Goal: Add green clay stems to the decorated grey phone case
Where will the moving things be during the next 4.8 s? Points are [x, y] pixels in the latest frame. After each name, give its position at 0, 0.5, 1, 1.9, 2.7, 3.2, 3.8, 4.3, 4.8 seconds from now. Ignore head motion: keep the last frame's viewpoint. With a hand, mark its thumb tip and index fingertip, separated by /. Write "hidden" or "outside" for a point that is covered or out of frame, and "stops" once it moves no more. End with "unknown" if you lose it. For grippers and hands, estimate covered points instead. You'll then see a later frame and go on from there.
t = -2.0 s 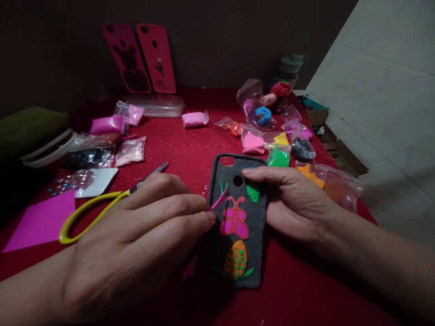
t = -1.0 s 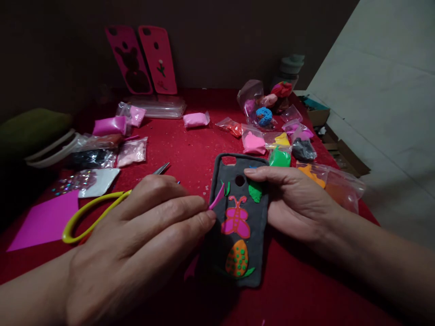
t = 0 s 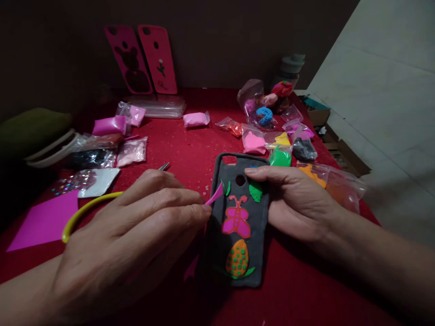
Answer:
left hand: [200, 222]/[211, 219] [198, 223]/[210, 216] [197, 221]/[212, 217] [196, 216]/[211, 217] [195, 223]/[212, 222] [194, 222]/[215, 222] [191, 222]/[214, 224] [191, 226]/[215, 227] unknown

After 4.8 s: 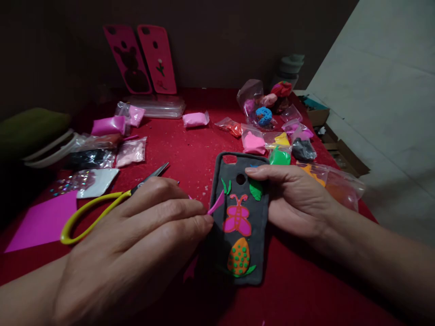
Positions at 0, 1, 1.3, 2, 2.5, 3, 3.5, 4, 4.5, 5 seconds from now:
right hand: [242, 175]/[244, 165] [250, 155]/[251, 159] [250, 158]/[247, 159] [249, 158]/[248, 160] [249, 159]/[245, 160] stops

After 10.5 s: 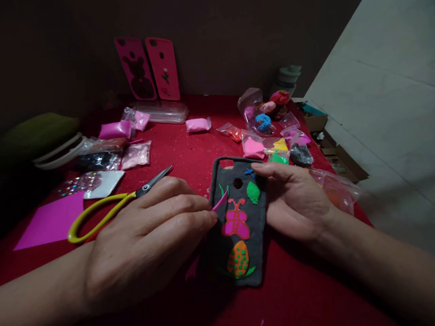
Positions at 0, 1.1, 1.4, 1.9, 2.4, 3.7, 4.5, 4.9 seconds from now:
decorated grey phone case: [236, 222] [236, 222] [236, 221] [237, 218] [237, 219] [235, 205] [231, 206] [227, 190]
pink sculpting tool: [214, 209] [214, 208] [212, 212] [197, 198] [204, 205] [187, 179] [172, 172] [172, 172]
left hand: [202, 220]/[222, 228] [201, 217]/[221, 225] [199, 224]/[218, 227] [189, 213]/[203, 217] [193, 214]/[210, 217] [189, 184]/[192, 186] [210, 188]/[206, 211] [199, 175]/[210, 194]
right hand: [248, 167]/[242, 167] [247, 167]/[245, 166] [249, 166]/[248, 164] [249, 162]/[248, 163] [250, 165]/[249, 162] [272, 147]/[245, 153] [275, 141]/[255, 151] [259, 152]/[262, 156]

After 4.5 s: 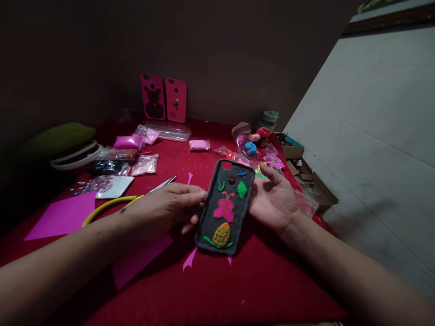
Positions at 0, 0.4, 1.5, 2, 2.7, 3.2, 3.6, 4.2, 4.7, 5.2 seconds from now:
decorated grey phone case: [225, 207] [222, 197] [224, 192] [231, 183] [226, 190] [225, 193] [223, 197] [221, 206] [222, 205] [219, 204]
left hand: [211, 193]/[206, 211] [203, 183]/[210, 198] [204, 197]/[207, 200] [203, 200]/[209, 198] [206, 189]/[214, 192] [203, 192]/[209, 198] [204, 188]/[209, 196] [207, 189]/[205, 198] [207, 194]/[206, 199] [206, 196]/[205, 198]
right hand: [257, 164]/[243, 169] [246, 171]/[248, 173] [237, 177]/[234, 170] [245, 172]/[245, 163] [239, 175]/[237, 166] [238, 177]/[234, 169] [236, 179]/[231, 172] [231, 185]/[218, 179] [233, 182]/[215, 179] [232, 185]/[221, 177]

